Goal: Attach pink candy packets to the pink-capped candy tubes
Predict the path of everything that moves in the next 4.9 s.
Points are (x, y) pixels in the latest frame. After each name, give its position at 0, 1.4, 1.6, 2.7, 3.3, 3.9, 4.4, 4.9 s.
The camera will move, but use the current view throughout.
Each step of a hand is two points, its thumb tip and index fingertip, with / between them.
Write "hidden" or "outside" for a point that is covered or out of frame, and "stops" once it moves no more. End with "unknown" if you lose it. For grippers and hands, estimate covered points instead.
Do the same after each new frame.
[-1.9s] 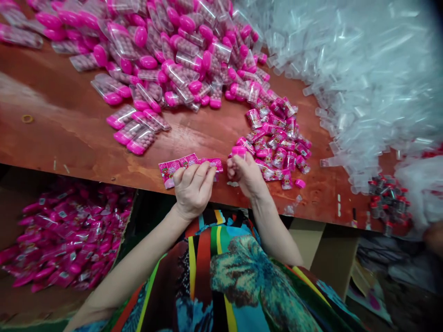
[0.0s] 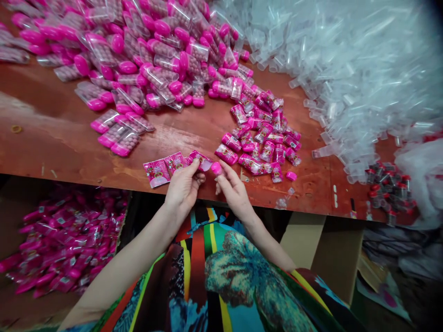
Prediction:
pink-capped candy tube: (219, 172) (216, 176) (214, 178) (213, 182) (216, 176) (214, 176) (211, 174) (209, 169)
left hand: (202, 159)/(200, 164) (210, 162)/(210, 165) (211, 162)/(211, 167) (203, 159)/(209, 166) (216, 170)/(216, 171) (213, 167)/(213, 167) stops
right hand: (219, 176)/(218, 162) (207, 183)/(218, 162) (205, 184)/(215, 161) (208, 191)/(214, 172) (207, 184)/(214, 164) (206, 185)/(215, 160) (206, 184)/(212, 161) (210, 180)/(214, 164)

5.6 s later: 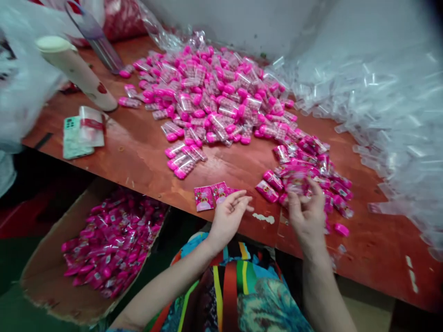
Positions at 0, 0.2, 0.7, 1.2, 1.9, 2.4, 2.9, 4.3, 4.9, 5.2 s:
pink-capped candy tube: (197, 153) (197, 153) (217, 158) (268, 192) (270, 198) (273, 196) (268, 207) (257, 200) (256, 199) hidden
pink printed candy packet: hidden hidden (223, 191) (245, 190) (252, 195) (255, 200) (252, 194) (256, 193) (254, 196) hidden
left hand: (245, 198)/(247, 192) (233, 202)/(236, 196) (226, 201)/(234, 194) (234, 200)/(245, 192) (261, 200)/(255, 201) (260, 196)/(256, 199) (254, 189)/(249, 194) (269, 204)/(263, 214) (266, 202)/(263, 209) (223, 194)/(225, 193)
right hand: (285, 196)/(303, 181) (254, 174)/(253, 165) (218, 162)/(217, 157) (262, 189)/(263, 196) (259, 200)/(262, 190) (260, 195)/(267, 189) (273, 205)/(268, 203) (265, 206)/(259, 192) (261, 207)/(259, 195) (278, 193)/(301, 173)

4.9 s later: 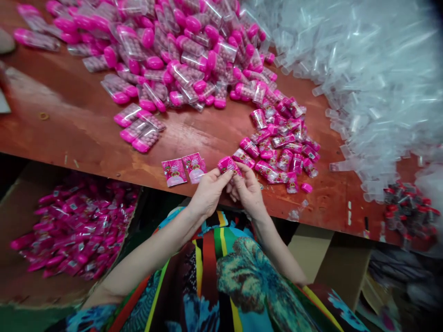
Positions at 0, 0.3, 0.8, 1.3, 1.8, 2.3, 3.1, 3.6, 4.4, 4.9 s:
pink-capped candy tube: (152, 121) (152, 121) (152, 121) (152, 121) (152, 121) (169, 132) (234, 169) (239, 172) (237, 173) (236, 175)
pink printed candy packet: (195, 167) (195, 167) (192, 167) (189, 152) (149, 155) (140, 150) (216, 155) (229, 156) (231, 158) (232, 162)
left hand: (238, 171)/(236, 179) (191, 167)/(195, 166) (185, 173)/(186, 171) (193, 159)/(191, 172) (150, 153)/(150, 164) (135, 147)/(135, 160) (217, 153)/(215, 156) (233, 155)/(227, 168) (242, 163)/(237, 178) (244, 170)/(236, 183)
right hand: (234, 176)/(233, 165) (251, 160)/(274, 138) (197, 166)/(193, 160) (196, 160)/(197, 146) (156, 144)/(150, 140) (171, 125)/(166, 122) (233, 171)/(232, 164) (250, 169)/(242, 162) (244, 171)/(240, 161) (245, 167)/(238, 160)

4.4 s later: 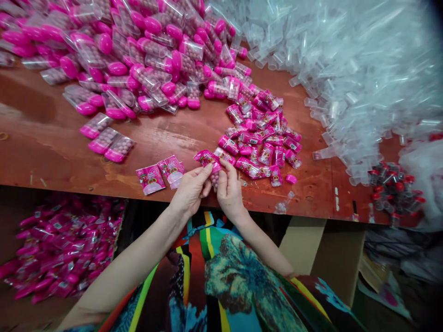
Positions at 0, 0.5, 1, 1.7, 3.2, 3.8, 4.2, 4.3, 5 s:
pink-capped candy tube: (119, 149) (119, 149) (119, 149) (119, 149) (119, 149) (119, 149) (119, 149) (118, 159) (177, 163)
pink printed candy packet: hidden hidden (170, 170) (170, 170) (164, 172) (150, 163) (113, 169) (99, 174) (143, 162)
left hand: (216, 164)/(215, 179) (219, 171)/(214, 185) (213, 166)/(210, 182) (212, 170)/(212, 182) (160, 184)/(163, 185) (159, 166)/(156, 182) (117, 162)/(120, 176) (100, 168)/(101, 181) (135, 152)/(131, 161)
right hand: (221, 171)/(218, 161) (222, 167)/(216, 161) (220, 177)/(215, 167) (219, 180)/(220, 177) (170, 173)/(172, 165) (166, 166)/(166, 153) (133, 159)/(125, 159) (119, 160)/(110, 158) (163, 160)/(168, 165)

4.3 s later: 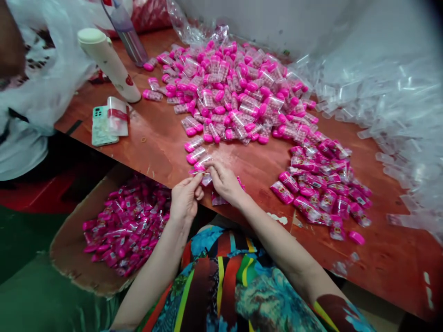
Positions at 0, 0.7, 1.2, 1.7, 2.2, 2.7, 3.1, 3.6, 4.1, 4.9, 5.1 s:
pink-capped candy tube: (201, 167) (248, 183) (283, 203) (282, 201) (280, 201) (279, 203) (276, 201) (277, 199) (276, 201) hidden hidden
pink printed candy packet: (204, 178) (232, 177) (269, 189) (277, 192) (278, 189) (282, 186) (280, 186) (283, 192) (283, 197) hidden hidden
left hand: (206, 174)/(199, 183) (226, 168)/(222, 174) (270, 182)/(263, 186) (276, 185)/(273, 189) (280, 185)/(274, 190) (291, 194)/(281, 205) (288, 193)/(279, 207) (291, 200)/(281, 210) (292, 209)/(283, 216) (278, 216)/(280, 224) (265, 219)/(261, 231)
right hand: (211, 170)/(203, 167) (249, 180)/(247, 184) (291, 197)/(281, 205) (294, 206)/(289, 195) (284, 207)/(289, 197) (281, 209)/(286, 196) (285, 208)/(283, 193) unknown

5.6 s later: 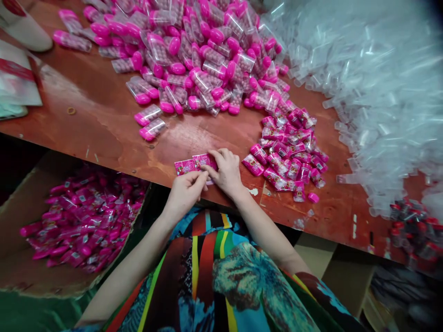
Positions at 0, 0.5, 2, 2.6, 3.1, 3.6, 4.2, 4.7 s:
pink-capped candy tube: (153, 129) (153, 129) (153, 129) (153, 133) (207, 132) (238, 165) (238, 174) (243, 174)
pink printed candy packet: (204, 164) (211, 162) (212, 153) (133, 152) (160, 151) (217, 155) (235, 156) (241, 160)
left hand: (209, 173)/(209, 189) (207, 168)/(206, 176) (218, 151)/(213, 161) (136, 150)/(127, 164) (158, 149)/(149, 159) (217, 147)/(212, 156) (241, 152)/(237, 166) (254, 166)/(247, 179)
right hand: (205, 162)/(207, 156) (219, 159)/(213, 149) (219, 155)/(221, 138) (158, 134)/(148, 127) (203, 134)/(201, 132) (244, 163)/(237, 161) (252, 174)/(249, 163) (246, 176)/(248, 163)

